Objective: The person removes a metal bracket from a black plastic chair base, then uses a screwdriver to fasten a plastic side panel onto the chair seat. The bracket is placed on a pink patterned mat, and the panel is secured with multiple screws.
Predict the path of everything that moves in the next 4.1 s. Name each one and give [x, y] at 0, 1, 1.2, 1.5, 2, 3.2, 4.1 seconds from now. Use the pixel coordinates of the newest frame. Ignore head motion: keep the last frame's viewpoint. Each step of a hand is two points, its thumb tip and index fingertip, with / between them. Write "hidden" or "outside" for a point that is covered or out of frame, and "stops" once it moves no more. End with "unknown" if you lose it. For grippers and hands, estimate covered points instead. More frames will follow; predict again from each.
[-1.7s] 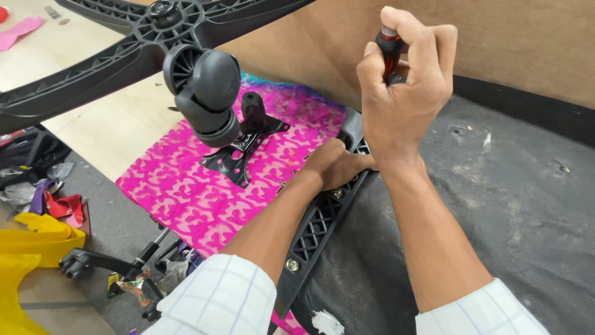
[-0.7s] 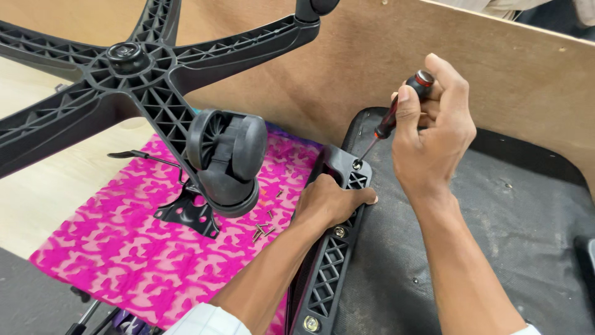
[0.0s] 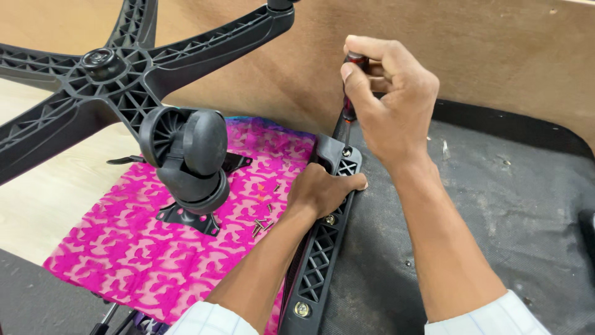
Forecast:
red and black screwdriver: [351, 98] [368, 98] [370, 92] [369, 97] [371, 100] [368, 102] [366, 99]
right hand: [348, 66]/[351, 43] [357, 65]/[378, 42] [371, 67]/[383, 39] [359, 82]/[380, 47] [369, 73]/[379, 45] [352, 76]/[374, 46] [365, 71]/[373, 48]

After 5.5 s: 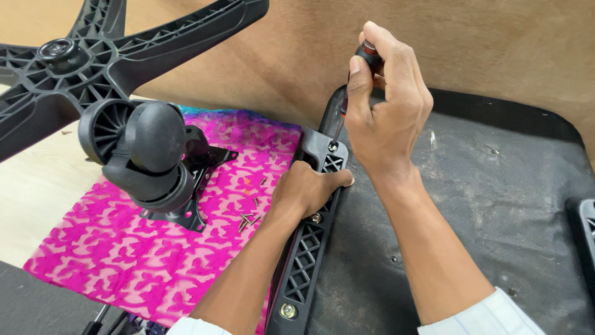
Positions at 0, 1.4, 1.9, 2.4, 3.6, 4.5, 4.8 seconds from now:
red and black screwdriver: [353, 93] [339, 88] [345, 87] [354, 94] [352, 96] [359, 97] [370, 94]
right hand: [357, 58]/[370, 35] [337, 66]/[342, 44] [324, 60]/[344, 42] [337, 56]/[366, 29] [344, 62]/[358, 41] [355, 58]/[373, 39] [390, 54]/[386, 40]

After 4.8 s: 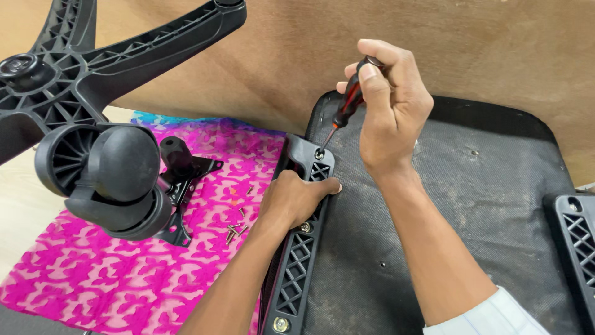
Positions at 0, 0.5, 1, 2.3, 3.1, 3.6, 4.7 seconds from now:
red and black screwdriver: [350, 102] [338, 103] [342, 105] [340, 102] [375, 121] [405, 153] [330, 187]
left hand: [339, 186]/[306, 202] [339, 187]/[303, 201] [337, 187]/[304, 202] [336, 188]/[303, 200] [335, 187]/[306, 205] [334, 188]/[317, 208] [317, 251]/[308, 252]
right hand: [367, 62]/[362, 48] [338, 73]/[347, 41] [338, 69]/[349, 45] [335, 77]/[352, 43] [360, 120]/[405, 69] [392, 156]/[456, 114] [314, 185]/[338, 135]

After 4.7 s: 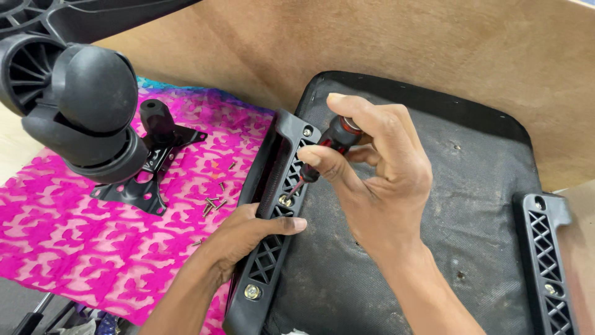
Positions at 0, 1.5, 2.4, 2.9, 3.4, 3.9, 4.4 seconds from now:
red and black screwdriver: [322, 154] [341, 157] [307, 170] [283, 177] [305, 180] [292, 179] [301, 185]
left hand: [299, 227]/[290, 230] [289, 231]/[287, 219] [291, 236]/[283, 240] [287, 233]/[284, 241] [287, 230]/[280, 243] [284, 225]/[283, 245] [282, 216]/[284, 242]
right hand: [305, 152]/[336, 101] [336, 133]/[366, 89] [289, 171]/[309, 112] [272, 178]/[284, 113] [304, 181]/[320, 120] [294, 172]/[309, 114] [297, 171]/[315, 116]

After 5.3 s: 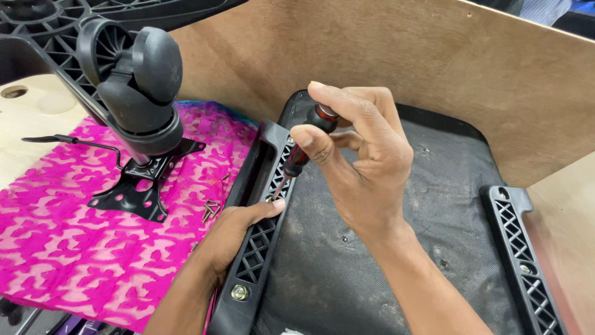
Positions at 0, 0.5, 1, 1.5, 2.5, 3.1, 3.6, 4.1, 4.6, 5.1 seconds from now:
red and black screwdriver: [303, 150] [289, 149] [285, 148] [292, 141] [296, 143] [291, 153] [301, 157] stops
left hand: [278, 207]/[281, 225] [280, 207]/[282, 231] [281, 206]/[281, 231] [280, 208]/[277, 234] [283, 213]/[277, 236] [283, 215]/[279, 240] stops
right hand: [295, 130]/[309, 87] [274, 122]/[288, 85] [273, 119]/[284, 88] [291, 109]/[291, 85] [287, 106]/[300, 84] [286, 120]/[303, 100] [299, 128]/[313, 107] [306, 128]/[313, 94] [300, 137]/[310, 106] [298, 131]/[316, 102]

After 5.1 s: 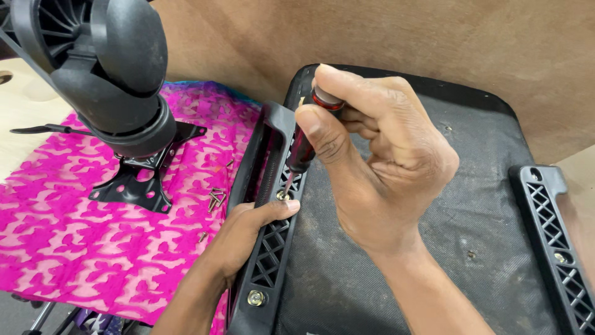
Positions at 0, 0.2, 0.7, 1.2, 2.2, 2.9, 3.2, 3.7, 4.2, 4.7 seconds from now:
red and black screwdriver: [304, 143] [301, 139] [301, 145] [316, 136] [307, 152] [310, 146] [309, 139] [314, 131] [321, 129] [321, 134]
right hand: [304, 115]/[324, 77] [310, 108]/[321, 71] [298, 111]/[320, 76] [307, 100]/[334, 59] [297, 125]/[314, 88] [317, 112]/[326, 83] [320, 112]/[332, 80] [313, 110]/[335, 81] [339, 101]/[341, 70] [340, 110]/[350, 75]

